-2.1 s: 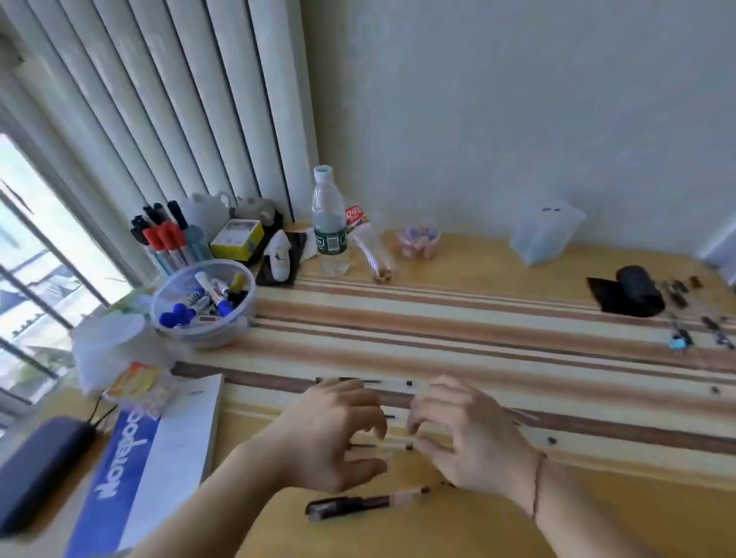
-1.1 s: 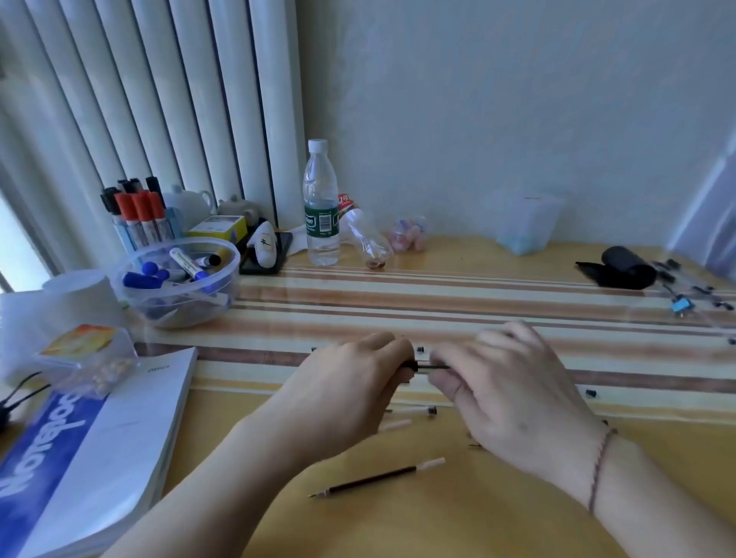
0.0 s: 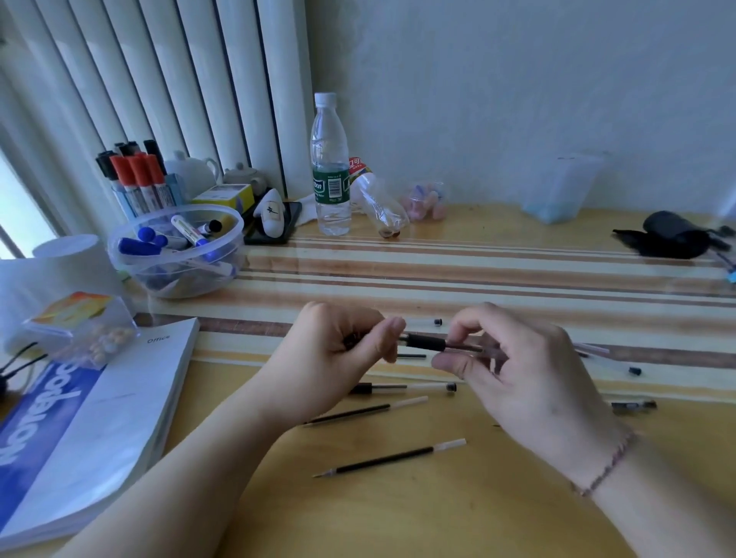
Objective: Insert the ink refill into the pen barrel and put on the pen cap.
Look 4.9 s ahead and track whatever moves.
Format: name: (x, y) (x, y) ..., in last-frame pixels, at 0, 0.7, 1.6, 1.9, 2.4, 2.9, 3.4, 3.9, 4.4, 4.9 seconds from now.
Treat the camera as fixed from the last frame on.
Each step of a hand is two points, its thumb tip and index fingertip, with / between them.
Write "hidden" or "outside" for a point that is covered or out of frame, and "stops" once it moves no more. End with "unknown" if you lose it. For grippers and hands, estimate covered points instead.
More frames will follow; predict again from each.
clear pen barrel with black grip: (446, 345) (523, 330) (450, 432) (459, 401) (472, 335) (445, 330) (447, 344) (473, 345) (459, 353) (456, 358)
black ink refill: hidden (423, 322) (364, 467) stops
black ink refill: (391, 459) (391, 459) (386, 459) (403, 417) (398, 309) (377, 290) (383, 297) (437, 265) (418, 329) hidden
clear pen cap with black clip: (354, 341) (338, 323) hidden hidden hidden hidden hidden hidden hidden (365, 350)
small metal pen tip cone: (401, 338) hidden hidden hidden hidden hidden hidden (396, 317) (394, 318) (416, 352)
left hand: (401, 317)/(388, 363) (380, 308)/(377, 337) (354, 277)/(356, 277) (338, 270)/(350, 268) (384, 296)/(399, 299) (355, 275)/(371, 282) (360, 276)/(379, 278) (403, 330)/(402, 309) (407, 336)/(401, 320) (428, 366)/(419, 356)
right hand: (431, 353)/(448, 345) (474, 333)/(470, 325) (407, 467)/(402, 439) (449, 405)/(434, 406) (447, 333)/(439, 340) (453, 340)/(429, 332) (449, 346)/(423, 351) (450, 344)/(442, 312) (440, 363)/(448, 341) (432, 364)/(430, 349)

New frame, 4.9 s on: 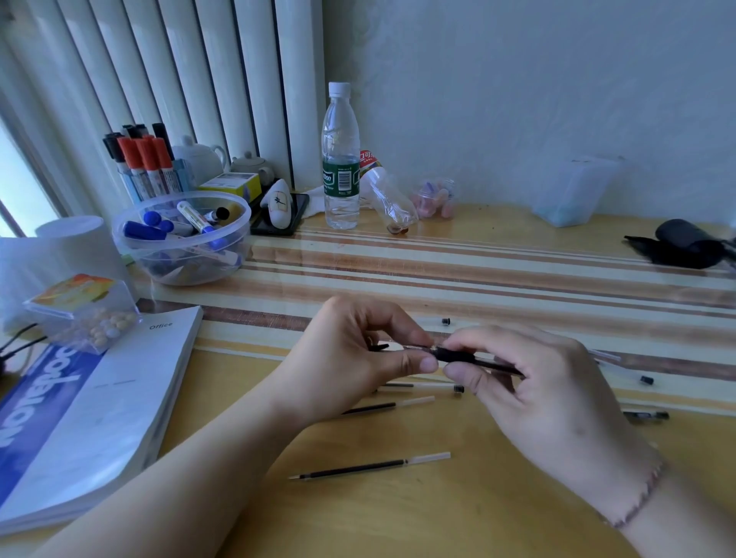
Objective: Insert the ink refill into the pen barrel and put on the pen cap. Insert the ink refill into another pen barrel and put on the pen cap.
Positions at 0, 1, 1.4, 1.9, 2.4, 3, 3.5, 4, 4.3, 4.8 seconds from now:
clear pen barrel with black grip: (471, 359) (451, 351) (464, 349) (461, 356) (483, 339) (465, 348) (393, 437) (386, 447) stops
clear pen barrel with black grip: (393, 385) (393, 385) (393, 385) (393, 385) (393, 385) (393, 385) (393, 385) (383, 385) (401, 362) (423, 371)
clear pen cap with black clip: (377, 346) (374, 339) (373, 336) (380, 345) (391, 335) (401, 335) (327, 446) (319, 459) stops
clear pen cap with black clip: (329, 383) (329, 383) (329, 383) (329, 383) (329, 383) (329, 383) (329, 383) (347, 366) (354, 359) hidden
left hand: (439, 366)/(430, 355) (427, 351)/(418, 337) (424, 336)/(421, 344) (429, 347)/(419, 356) (396, 345)/(407, 331) (416, 341)/(423, 330) (353, 257)/(386, 280) (384, 386)/(382, 377) (392, 363)/(393, 361) (414, 367)/(423, 373)
right hand: (444, 364)/(442, 349) (465, 353)/(461, 378) (462, 372)/(470, 358) (472, 357)/(467, 372) (488, 355)/(485, 342) (473, 359)/(463, 346) (386, 441)/(390, 435) (399, 417)/(396, 407) (440, 359)/(433, 337) (437, 370)/(426, 378)

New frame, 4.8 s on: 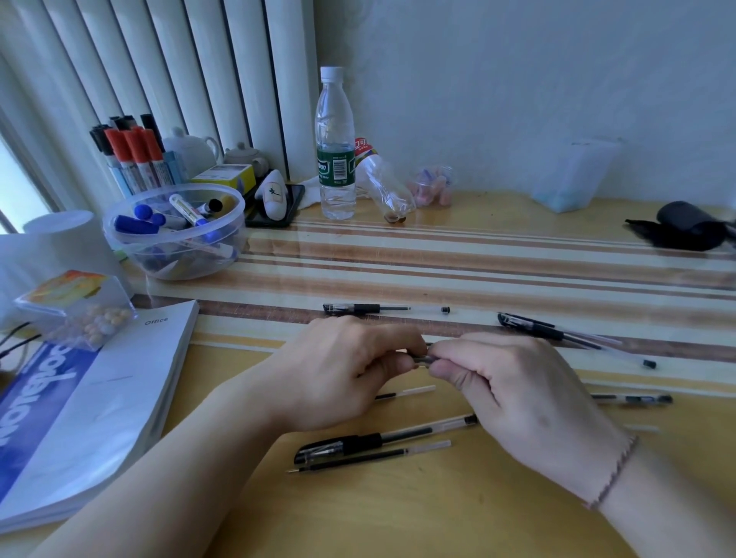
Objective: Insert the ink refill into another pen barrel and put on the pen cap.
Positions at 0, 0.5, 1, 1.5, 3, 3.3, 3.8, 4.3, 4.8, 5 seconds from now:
clear pen barrel with black grip: (423, 360) (421, 367) (423, 366) (421, 349) (457, 339) (468, 339) (452, 334) (489, 322) (515, 321) (464, 344)
black ink refill: hidden hidden hidden hidden hidden hidden hidden (413, 307) (424, 310) (393, 359)
clear pen cap with black clip: hidden hidden hidden (370, 348) (388, 341) (378, 338) (360, 328) (341, 303) (337, 301) hidden
left hand: (414, 356)/(423, 362) (421, 364)/(424, 374) (426, 366)/(428, 384) (382, 320)/(421, 310) (439, 351)/(418, 337) (426, 337)/(414, 341) (411, 307)/(374, 354) (382, 299)/(387, 318) (380, 292)/(382, 313) (337, 250)/(351, 269)
right hand: (437, 359)/(426, 367) (429, 365)/(432, 387) (429, 364)/(446, 394) (440, 354)/(426, 352) (467, 345)/(459, 359) (491, 330)/(482, 368) (468, 333)/(451, 336) (484, 338)/(502, 334) (482, 330)/(476, 326) (433, 354)/(430, 345)

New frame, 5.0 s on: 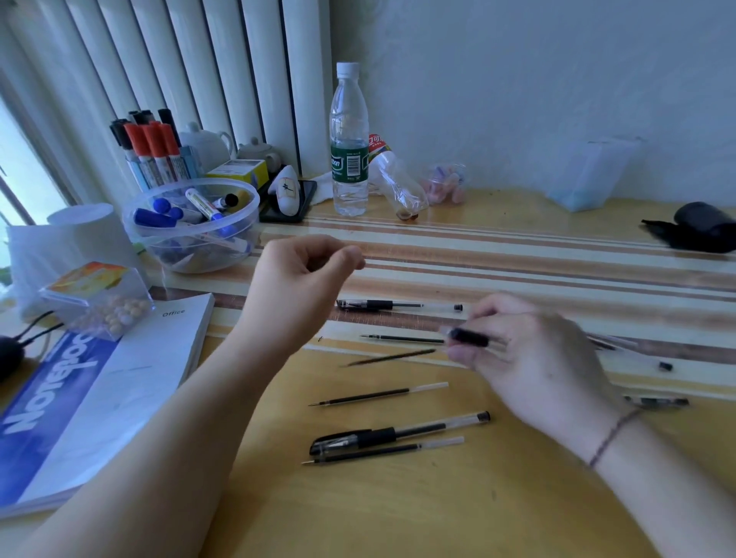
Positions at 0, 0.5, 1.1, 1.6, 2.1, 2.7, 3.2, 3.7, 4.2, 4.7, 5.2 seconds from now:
clear pen barrel with black grip: (481, 341) (456, 376) (496, 310) (473, 309) (466, 316) (471, 317) (472, 316) (466, 321) (480, 322) (479, 343) (459, 329)
black ink refill: (379, 395) (379, 395) (420, 289) (382, 253) (389, 261) (389, 259) (394, 264) (420, 280) (451, 302) hidden hidden
black ink refill: (408, 354) (379, 384) stops
clear pen cap with black clip: hidden hidden hidden hidden hidden hidden hidden hidden (378, 282) (390, 319) (386, 311)
small metal pen tip cone: hidden hidden hidden hidden hidden hidden hidden hidden (408, 281) (433, 322) (431, 319)
left hand: (353, 246)/(367, 265) (370, 270)/(378, 292) (411, 290)/(427, 295) (362, 247)/(376, 250) (372, 252)/(385, 258) (371, 252)/(389, 258) (376, 255)/(392, 262) (413, 288)/(429, 285) (412, 290)/(416, 284) (440, 330)/(439, 321) (434, 324)/(434, 313)
right hand: (447, 351)/(444, 342) (416, 389)/(418, 376) (451, 326)/(458, 347) (476, 315)/(440, 283) (466, 319)/(442, 299) (471, 317)/(445, 307) (470, 320)/(441, 301) (459, 325)/(443, 288) (469, 331)/(464, 306) (450, 358)/(454, 332) (458, 335)/(464, 345)

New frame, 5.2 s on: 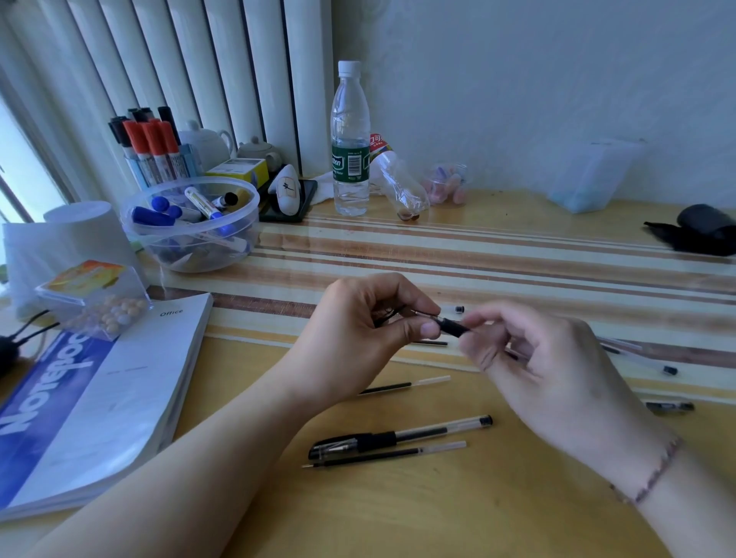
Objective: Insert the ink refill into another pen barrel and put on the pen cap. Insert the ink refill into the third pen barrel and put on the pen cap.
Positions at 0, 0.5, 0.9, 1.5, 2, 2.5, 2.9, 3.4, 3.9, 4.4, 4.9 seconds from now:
clear pen barrel with black grip: (462, 331) (468, 344) (490, 318) (474, 334) (470, 342) (421, 359) (423, 377) stops
clear pen barrel with black grip: (667, 406) (667, 406) (667, 406) (667, 406) (667, 406) (667, 406) (626, 405) (661, 341) (597, 338) (579, 323) (583, 323)
clear pen cap with black clip: (388, 313) (387, 317) (401, 318) (418, 330) (418, 338) (377, 348) (369, 361) (358, 377) hidden hidden hidden
clear pen cap with black clip: hidden hidden (535, 399) (535, 399) (535, 399) (535, 399) (535, 399) (516, 336) hidden hidden hidden
left hand: (436, 325)/(436, 314) (439, 330)/(437, 330) (396, 318)/(417, 310) (421, 324)/(442, 328) (422, 334)/(447, 335) (400, 355)/(408, 348) (429, 346)/(424, 340) (517, 344)/(522, 343) (526, 338)/(505, 348) (501, 299)/(463, 350) (491, 285)/(463, 339)
right hand: (461, 337)/(467, 348) (478, 330)/(488, 383) (495, 332)/(483, 313) (479, 343)/(463, 317) (461, 351)/(461, 321) (626, 249)/(628, 251) (590, 419)/(594, 398) (550, 326)/(549, 346) (535, 323)/(550, 368) (505, 334)/(520, 318) (505, 340)/(534, 325)

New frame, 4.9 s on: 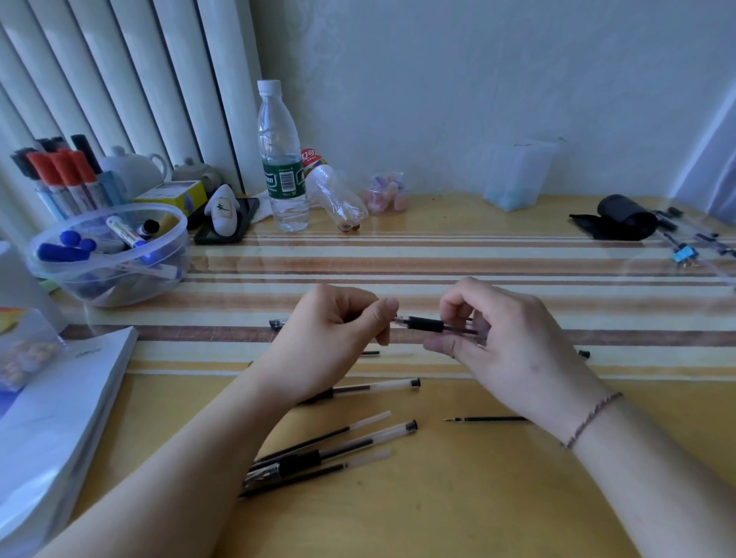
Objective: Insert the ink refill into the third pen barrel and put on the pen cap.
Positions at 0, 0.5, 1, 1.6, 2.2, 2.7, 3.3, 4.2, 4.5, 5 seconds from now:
clear pen barrel with black grip: (449, 328) (528, 275) (538, 336) (527, 376) (483, 331) (441, 324) (457, 329) (429, 322) (439, 331) (439, 337)
black ink refill: (506, 419) (506, 419) (506, 419) (507, 417) (434, 339) (369, 272) (383, 281) (412, 308) hidden hidden
black ink refill: hidden (422, 313) (497, 368) (471, 379) stops
clear pen cap with black clip: hidden hidden hidden hidden hidden (341, 284) (347, 289) (357, 298) (374, 317) (381, 334)
small metal pen tip cone: (397, 321) hidden hidden hidden hidden hidden hidden (385, 288) (413, 322) (399, 334)
left hand: (399, 293)/(380, 348) (377, 286)/(367, 333) (382, 284)/(373, 334) (390, 293)/(379, 342) (429, 311)/(428, 353) (342, 252)/(357, 284) (368, 256)/(371, 294) (409, 303)/(404, 295) (419, 327)/(409, 318) (418, 344)/(408, 337)
right hand: (420, 345)/(444, 327) (476, 287)/(478, 278) (502, 370)/(510, 358) (508, 422)/(522, 413) (425, 340)/(434, 350) (446, 306)/(420, 311) (426, 330)/(416, 332) (422, 331)/(421, 347) (423, 340)/(413, 340) (431, 342)/(423, 341)

